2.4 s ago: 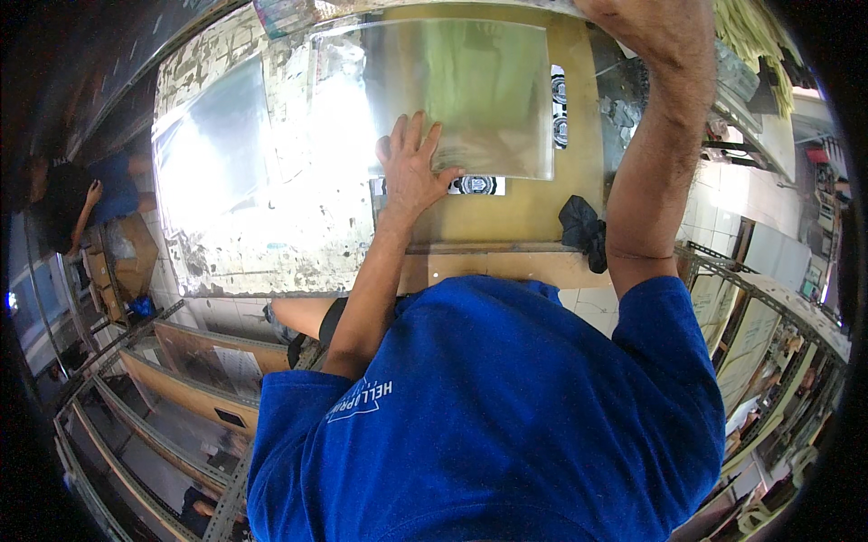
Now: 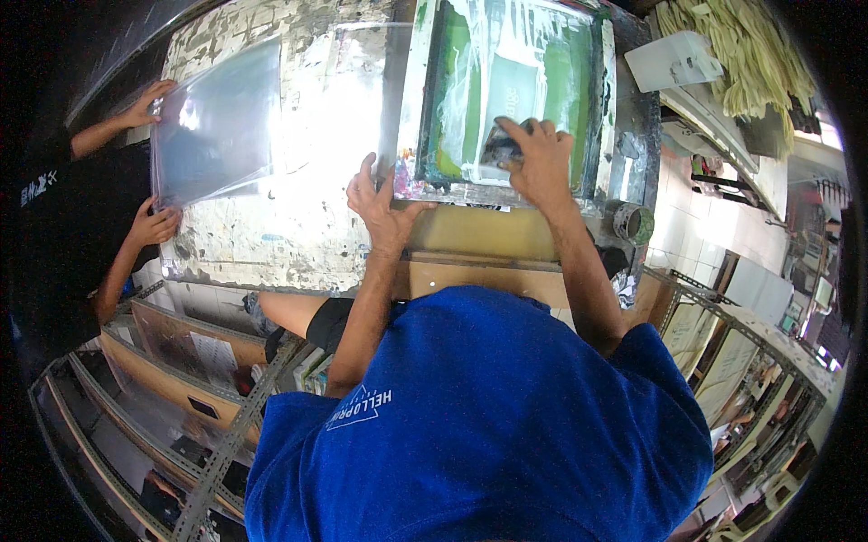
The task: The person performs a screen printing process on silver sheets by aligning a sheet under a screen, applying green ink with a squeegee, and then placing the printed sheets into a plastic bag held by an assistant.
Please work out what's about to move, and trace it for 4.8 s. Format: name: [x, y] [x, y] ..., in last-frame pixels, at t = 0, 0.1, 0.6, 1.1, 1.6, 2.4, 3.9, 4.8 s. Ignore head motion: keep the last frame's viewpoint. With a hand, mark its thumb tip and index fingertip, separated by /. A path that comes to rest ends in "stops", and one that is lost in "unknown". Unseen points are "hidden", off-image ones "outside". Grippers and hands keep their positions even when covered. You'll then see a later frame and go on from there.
green mesh printing screen frame: [509, 92] [512, 93] [513, 86] outside outside hidden hidden [527, 84]
small dark squeegee: [503, 146] [517, 94] [519, 90] hidden hidden hidden hidden [558, 121]
clear plastic bag: [373, 98] [373, 98] [373, 98] [449, 105] [448, 105] [148, 165] [148, 165] hidden
clear plastic bag: hidden hidden hidden hidden hidden [447, 107] [446, 107] [366, 96]
left hand: [439, 205]/[395, 167] [437, 206]/[394, 167] [436, 202]/[390, 162] [361, 157]/[335, 151] [311, 126]/[308, 126] [418, 169]/[419, 152] [434, 173]/[424, 140] [445, 173]/[387, 112]
right hand: [509, 163]/[500, 121] [521, 112]/[515, 71] [525, 99]/[523, 77] outside outside outside outside [549, 122]/[565, 94]

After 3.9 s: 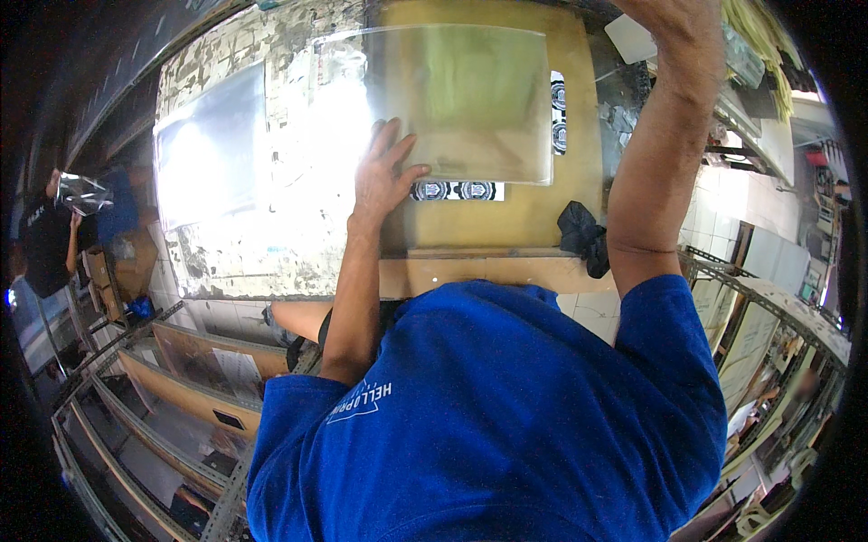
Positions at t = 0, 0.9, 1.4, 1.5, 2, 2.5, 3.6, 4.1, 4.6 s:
green mesh printing screen frame: hidden [495, 69] [494, 84] [494, 83] [493, 75] outside hidden hidden outside
small dark squeegee: hidden [527, 100] [494, 127] [499, 72] [499, 77] outside hidden hidden hidden
clear plastic bag: [434, 103] [349, 102] [349, 102] [349, 102] [349, 102] [434, 104] [221, 151] [186, 165] [186, 165]
left hand: [427, 170]/[414, 138] [428, 168]/[367, 116] [434, 201]/[388, 169] [433, 203]/[389, 169] [430, 199]/[382, 167] [348, 164]/[326, 162] [205, 217]/[199, 225] [413, 170]/[409, 145] [438, 150]/[434, 128]
right hand: outside [519, 103]/[529, 73] [502, 138]/[489, 100] [506, 89]/[495, 51] [506, 88]/[498, 66] outside outside outside outside

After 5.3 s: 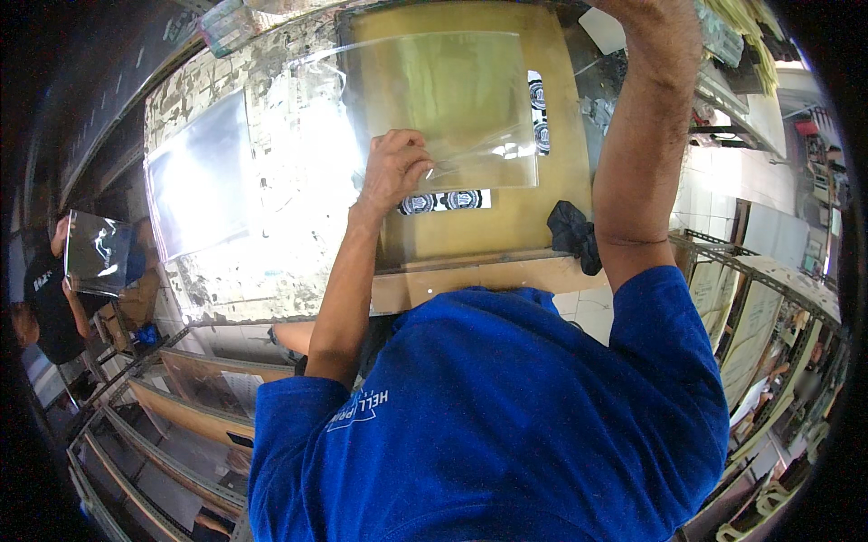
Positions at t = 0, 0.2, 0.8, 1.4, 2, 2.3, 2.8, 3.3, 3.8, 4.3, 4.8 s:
green mesh printing screen frame: [264, 16] [265, 20] [264, 20] [263, 22] [463, 75] [464, 89] [468, 91] [462, 77] outside outside [258, 42]
small dark squeegee: hidden hidden hidden hidden [482, 120] [475, 157] [468, 32] [492, 144] hidden hidden hidden
clear plastic bag: [418, 111] [414, 111] [415, 112] [417, 114] [309, 133] [309, 133] [309, 133] [309, 133] [408, 119] [352, 126] [128, 236]
left hand: [428, 168]/[425, 163] [426, 169]/[423, 161] [437, 168]/[433, 134] [443, 172]/[438, 139] [406, 192]/[349, 156] [418, 211]/[370, 184] [419, 216]/[370, 187] [389, 193]/[335, 169] [343, 191]/[336, 192] [246, 197]/[242, 197] [368, 184]/[364, 170]
right hand: outside outside outside outside [479, 130]/[481, 100] [482, 167]/[466, 132] [472, 42]/[459, 12] [485, 150]/[483, 115] outside outside outside

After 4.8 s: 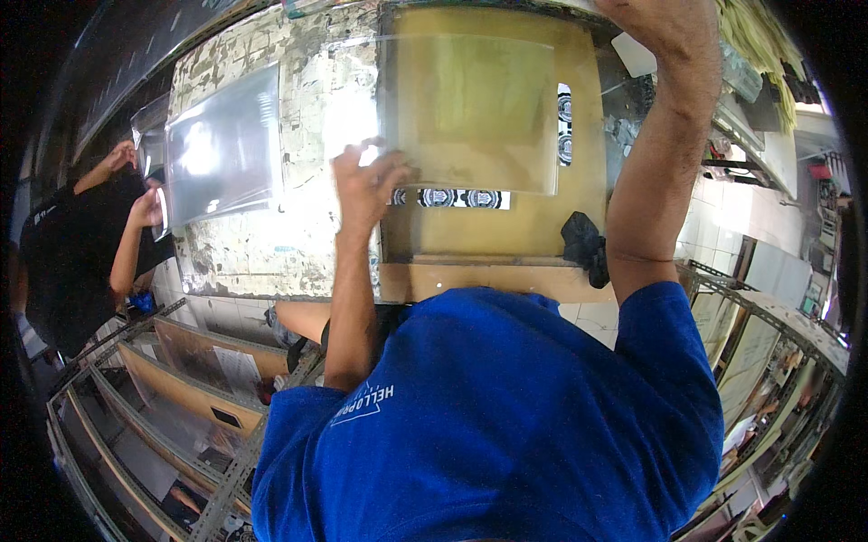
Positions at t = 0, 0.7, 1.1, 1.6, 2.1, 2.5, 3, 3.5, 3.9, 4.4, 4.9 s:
green mesh printing screen frame: [325, 4] [422, 1] outside outside outside [493, 29] [499, 91] [502, 97] [502, 89] [511, 34] outside
small dark squeegee: hidden hidden hidden hidden hidden hidden [505, 157] [509, 55] [509, 67] [556, 18] hidden
clear plastic bag: [442, 112] [440, 113] [447, 105] [445, 110] [448, 110] [356, 107] [356, 107] [356, 107] [356, 107] [356, 107] [441, 107]
left hand: [393, 171]/[391, 156] [417, 156]/[414, 156] [410, 165]/[405, 158] [441, 179]/[433, 142] [442, 179]/[434, 147] [444, 166]/[422, 125] [433, 204]/[391, 167] [434, 209]/[396, 176] [428, 206]/[396, 177] [363, 159]/[327, 154] [357, 147]/[353, 144]
right hand: outside outside outside outside outside outside [507, 164]/[500, 136] [512, 69]/[504, 35] [512, 80]/[508, 59] [524, 35]/outside outside

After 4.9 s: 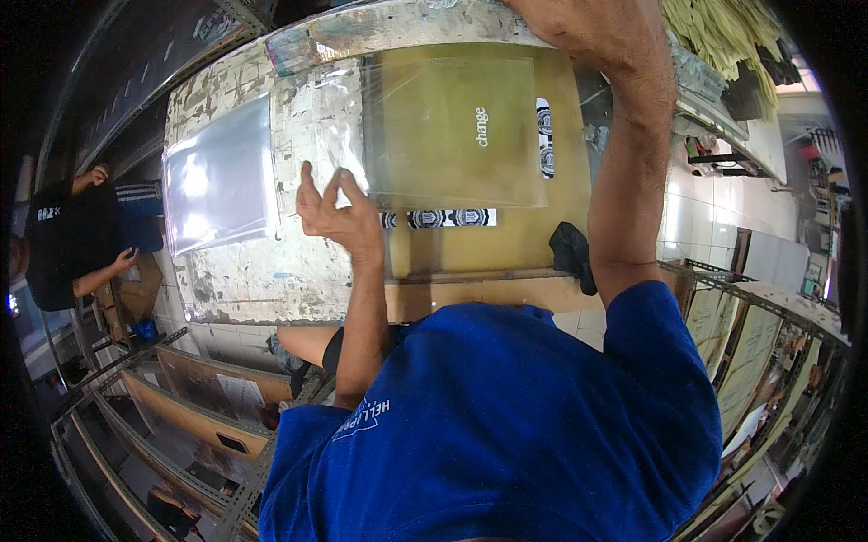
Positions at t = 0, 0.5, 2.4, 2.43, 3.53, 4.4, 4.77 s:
green mesh printing screen frame: [454, 22] [446, 24] [426, 34] [426, 34] [484, 113] [483, 110] [485, 67]
small dark squeegee: hidden hidden hidden hidden [482, 149] [468, 12] hidden
clear plastic bag: [423, 131] [312, 142] hidden hidden hidden hidden hidden
clear plastic bag: hidden [443, 129] [430, 137] [430, 137] [344, 138] stops
left hand: [346, 175]/[342, 172] [232, 220]/[220, 221] [414, 200]/[405, 173] [415, 200]/[404, 173] [427, 230]/[387, 201] [423, 230]/[381, 202] [364, 177]/[306, 162]
right hand: outside outside outside outside [490, 166]/[474, 125] [481, 57]/[473, 7] [554, 144]/[525, 72]

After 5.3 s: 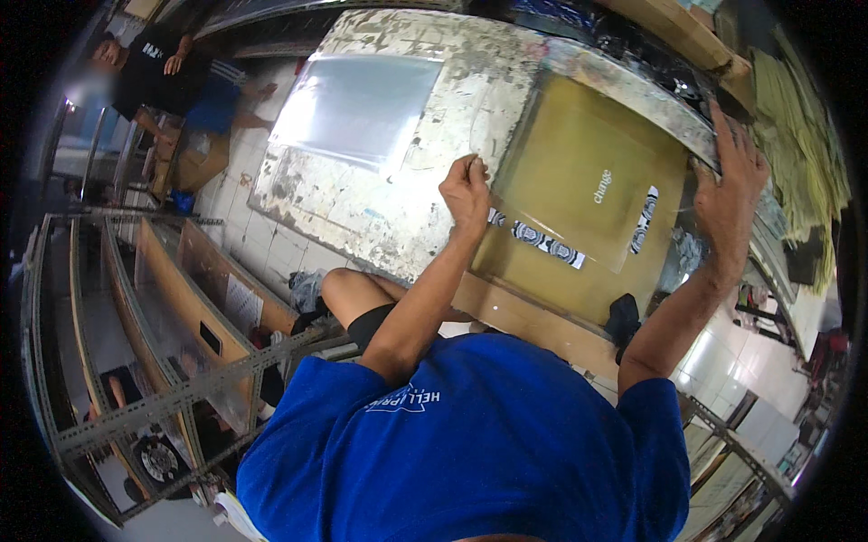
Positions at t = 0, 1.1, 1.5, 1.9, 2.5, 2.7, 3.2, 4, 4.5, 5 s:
green mesh printing screen frame: [637, 92] [654, 191] [611, 178] [602, 168] [557, 124] stops
clear plastic bag: [559, 165] [361, 107] [361, 107] [361, 107] hidden hidden hidden hidden hidden hidden
stack of silvery plastic bags: [357, 107] [357, 107] [357, 107] [357, 107] [359, 113] [359, 114] [358, 119] [389, 136] [394, 149] [393, 144]
left hand: [475, 162]/[476, 160] [473, 152]/[515, 157] [486, 190]/[509, 187] [505, 203]/[516, 201] [327, 163]/[334, 176] [328, 152]/[333, 168] [325, 140]/[328, 162] [350, 150]/[329, 148] [344, 151]/[336, 148] [332, 145]/[333, 148]
right hand: [708, 163]/[711, 98] [655, 261]/[678, 233] [674, 298]/[683, 291] [678, 245]/[696, 242] [429, 69]/[434, 46] [424, 64]/[435, 48] [409, 72]/[422, 56] [435, 139]/[442, 128] [435, 125]/[453, 118] [447, 118]/[454, 124]

